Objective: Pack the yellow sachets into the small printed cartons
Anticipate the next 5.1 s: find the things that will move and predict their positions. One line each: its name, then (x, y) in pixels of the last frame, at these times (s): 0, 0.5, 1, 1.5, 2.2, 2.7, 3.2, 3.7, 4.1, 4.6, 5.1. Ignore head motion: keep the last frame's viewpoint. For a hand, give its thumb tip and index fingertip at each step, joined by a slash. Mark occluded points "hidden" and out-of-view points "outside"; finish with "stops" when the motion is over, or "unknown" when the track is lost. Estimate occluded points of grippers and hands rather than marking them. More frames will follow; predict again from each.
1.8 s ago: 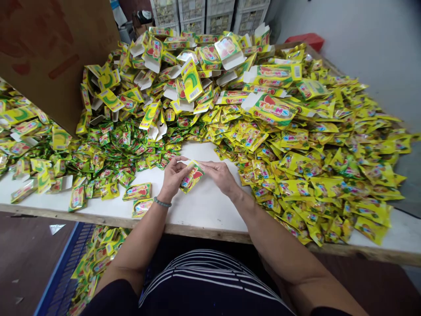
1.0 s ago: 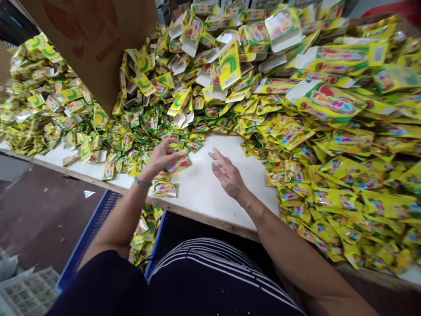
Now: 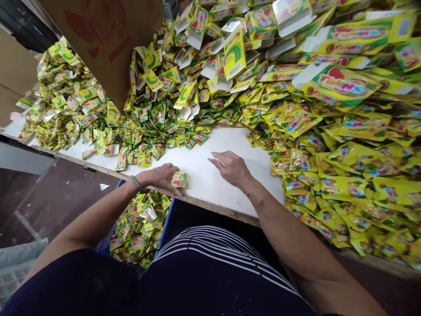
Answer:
small yellow printed carton: (178, 178) (178, 179) (205, 157) (206, 153) (109, 210) hidden hidden hidden hidden hidden hidden
small yellow printed carton: (178, 181) (178, 184) (206, 160) (208, 156) (109, 212) hidden hidden hidden hidden hidden hidden
small yellow printed carton: (178, 184) (178, 189) (205, 162) (206, 159) (110, 215) hidden hidden hidden hidden hidden hidden
small green sachet: hidden hidden hidden hidden hidden hidden (212, 144) (214, 148) (216, 149) (215, 156) (219, 158)
yellow sachet: hidden hidden hidden hidden hidden (232, 148) (237, 139) (229, 147) (232, 143) (221, 149) (224, 149)
left hand: (176, 188)/(177, 173) (177, 192)/(173, 178) (216, 170)/(205, 153) (216, 166)/(206, 151) (114, 211)/(101, 206) (178, 133)/(175, 143) (214, 141)/(207, 143) (218, 145)/(212, 147) (217, 142)/(212, 145) (218, 142)/(216, 148) (223, 151)/(217, 147)
right hand: (209, 159)/(207, 156) (211, 156)/(211, 157) (207, 163)/(204, 144) (209, 158)/(210, 139) (262, 132)/(251, 125) (230, 141)/(235, 138) (230, 139)/(234, 137) (223, 142)/(226, 147) (229, 139)/(232, 144) (222, 145)/(226, 152) (215, 150)/(222, 151)

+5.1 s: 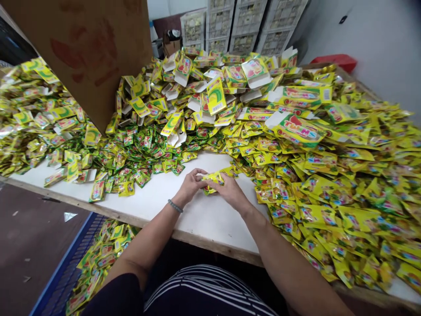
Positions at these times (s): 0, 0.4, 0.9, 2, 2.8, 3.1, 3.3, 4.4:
small green sachet: (210, 188) (212, 182) (216, 180) (219, 176) (218, 180) (219, 180) hidden hidden
yellow sachet: (214, 179) (218, 176) (226, 173) (230, 170) (226, 174) (226, 174) (220, 174) hidden
small yellow printed carton: (172, 124) (172, 122) (197, 173) (199, 177) (207, 186) (206, 187) (206, 187) (202, 181)
left hand: (214, 182)/(206, 175) (180, 129)/(163, 122) (185, 175)/(195, 163) (201, 170)/(200, 166) (212, 184)/(208, 181) (211, 183)/(208, 180) (214, 189)/(211, 180) (206, 176)/(198, 165)
right hand: (205, 180)/(212, 180) (211, 175)/(223, 180) (218, 174)/(219, 171) (223, 170)/(225, 170) (219, 173)/(226, 175) (219, 175)/(227, 178) (216, 176)/(222, 179) (214, 171)/(212, 167)

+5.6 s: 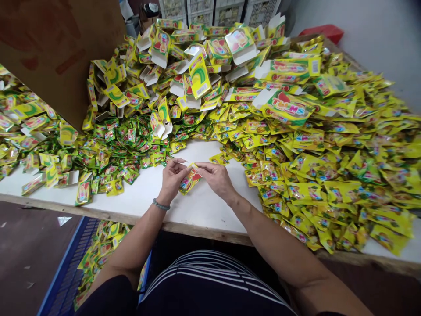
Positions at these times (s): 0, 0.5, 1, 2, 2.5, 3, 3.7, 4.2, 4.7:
small yellow printed carton: (190, 179) (192, 180) (191, 180) (185, 179) (187, 205) stops
yellow sachet: (220, 159) (220, 159) (220, 159) (220, 159) (204, 168) (205, 170) (204, 170) (205, 168) (196, 160)
small green sachet: hidden hidden hidden hidden hidden (179, 159) (199, 164) (201, 163) (195, 159)
left hand: (192, 168)/(184, 162) (194, 171)/(189, 165) (194, 171)/(188, 166) (187, 166)/(182, 163) (161, 156)/(153, 154) (185, 161)/(180, 159) (188, 160)/(183, 159) (183, 158)/(177, 161) (198, 165)/(191, 160)
right hand: (195, 167)/(191, 164) (198, 168)/(195, 164) (196, 169)/(193, 164) (194, 174)/(189, 170) (204, 170)/(202, 169) (203, 165)/(203, 157) (200, 165)/(199, 163) (201, 161)/(204, 163) (198, 160)/(202, 162)

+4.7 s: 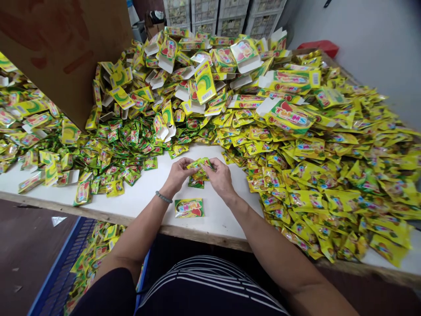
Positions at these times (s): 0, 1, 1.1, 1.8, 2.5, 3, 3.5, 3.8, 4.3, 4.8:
yellow sachet: (200, 164) (207, 167) (207, 168) (215, 169) (212, 166) (205, 168) (204, 170) hidden hidden hidden
small green sachet: (199, 163) (204, 166) (204, 166) (215, 163) (211, 163) (204, 166) hidden hidden hidden hidden
small yellow printed carton: (167, 114) (167, 114) (167, 115) (184, 163) (200, 180) (196, 180) (194, 184) (195, 183) (196, 181) (194, 179)
left hand: (201, 169)/(194, 164) (154, 127)/(163, 123) (153, 127)/(161, 124) (182, 160)/(177, 156) (202, 176)/(197, 172) (201, 177)/(197, 170) (200, 180)/(197, 172) (200, 175)/(196, 167) (200, 172)/(198, 167) (192, 167)/(189, 161)
right hand: (202, 164)/(205, 167) (202, 167)/(205, 169) (202, 168)/(204, 170) (212, 160)/(214, 159) (205, 166)/(208, 162) (205, 164)/(205, 166) (200, 170)/(203, 171) (200, 169)/(196, 176) (200, 168)/(201, 174) (198, 172)/(196, 164)

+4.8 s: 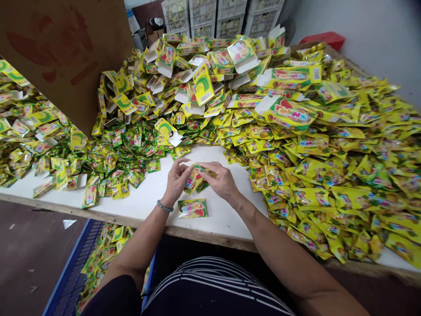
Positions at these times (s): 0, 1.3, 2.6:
small yellow printed carton: (195, 179) (193, 202) (196, 210)
yellow sachet: hidden (213, 174) (204, 169)
left hand: (193, 167)/(190, 162) (204, 183)/(201, 180) (200, 177)/(197, 170)
right hand: (199, 172)/(197, 164) (219, 157)/(213, 158) (201, 168)/(210, 170)

